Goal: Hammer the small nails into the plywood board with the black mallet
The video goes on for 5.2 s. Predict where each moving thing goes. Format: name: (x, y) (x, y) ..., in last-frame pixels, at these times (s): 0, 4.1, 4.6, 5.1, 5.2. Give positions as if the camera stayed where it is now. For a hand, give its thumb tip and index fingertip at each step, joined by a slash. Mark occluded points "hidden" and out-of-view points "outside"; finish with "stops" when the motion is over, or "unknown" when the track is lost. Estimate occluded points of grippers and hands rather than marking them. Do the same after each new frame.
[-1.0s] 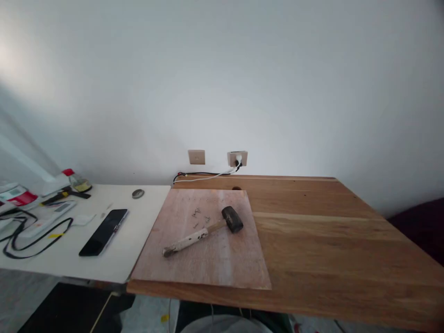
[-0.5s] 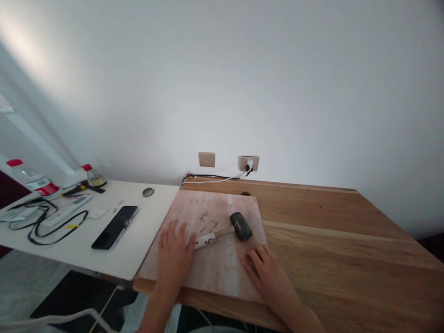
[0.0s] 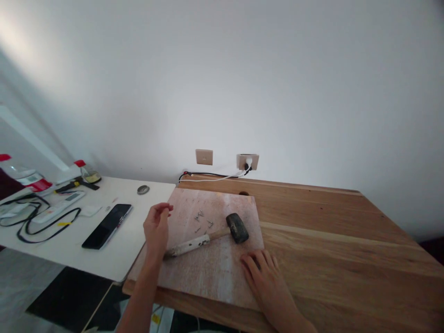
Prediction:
plywood board: (203, 241) (243, 259) (244, 255) stops
left hand: (166, 207)/(167, 205) (212, 246)/(211, 228) (197, 304)/(198, 307) (105, 299)/(107, 311) (103, 289)/(103, 302)
right hand: (248, 262)/(242, 261) (294, 302)/(286, 286) (321, 315)/(310, 296) outside (162, 330)/(160, 319)

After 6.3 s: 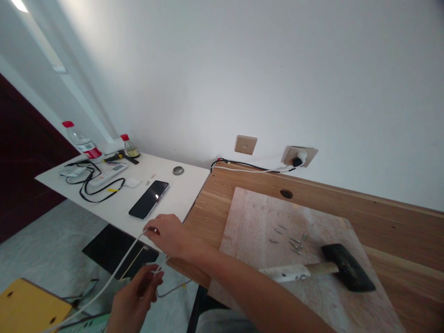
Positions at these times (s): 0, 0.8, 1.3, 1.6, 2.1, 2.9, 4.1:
long white cable: (144, 233) (160, 217) (162, 218) (165, 223) stops
small metal nail: (273, 241) (273, 241) (273, 241) (273, 241) (273, 241) (273, 241) (256, 201)
left hand: (165, 274)/(161, 273) (167, 261)/(169, 257) (171, 254)/(168, 253) unknown
right hand: (143, 233)/(143, 233) (177, 219)/(179, 218) (191, 207)/(189, 204) (241, 232)/(235, 230) (402, 309)/(404, 289) (392, 306)/(389, 282) unknown

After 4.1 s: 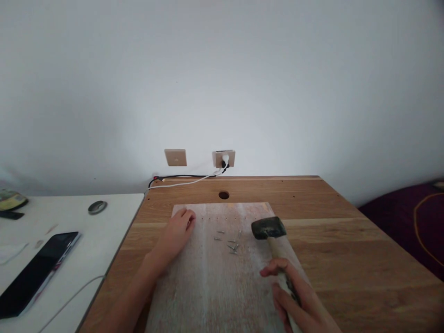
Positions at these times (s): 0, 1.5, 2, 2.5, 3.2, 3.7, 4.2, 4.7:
black mallet with white handle: hidden (214, 235) (208, 238) (249, 243) (255, 245) (244, 241) (223, 238) (223, 238)
small metal nail: (221, 232) (221, 232) (221, 232) (221, 232) (203, 213) stops
left hand: (193, 220)/(196, 223) (192, 221)/(197, 209) (190, 221)/(196, 207) (213, 231)/(218, 229) (200, 213)/(205, 211) (199, 219)/(204, 219) (198, 220)/(204, 209) (198, 220)/(204, 206)

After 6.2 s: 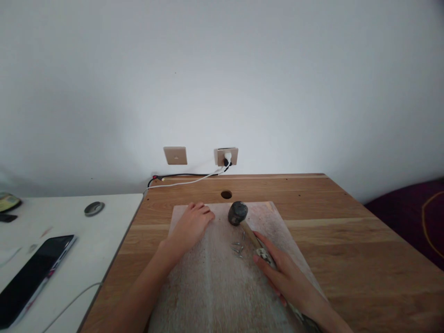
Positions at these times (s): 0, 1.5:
black mallet with white handle: (260, 250) (244, 248)
left hand: (212, 219)/(213, 224) (210, 222)/(213, 206)
right hand: (253, 253)/(251, 234) (238, 252)/(236, 231)

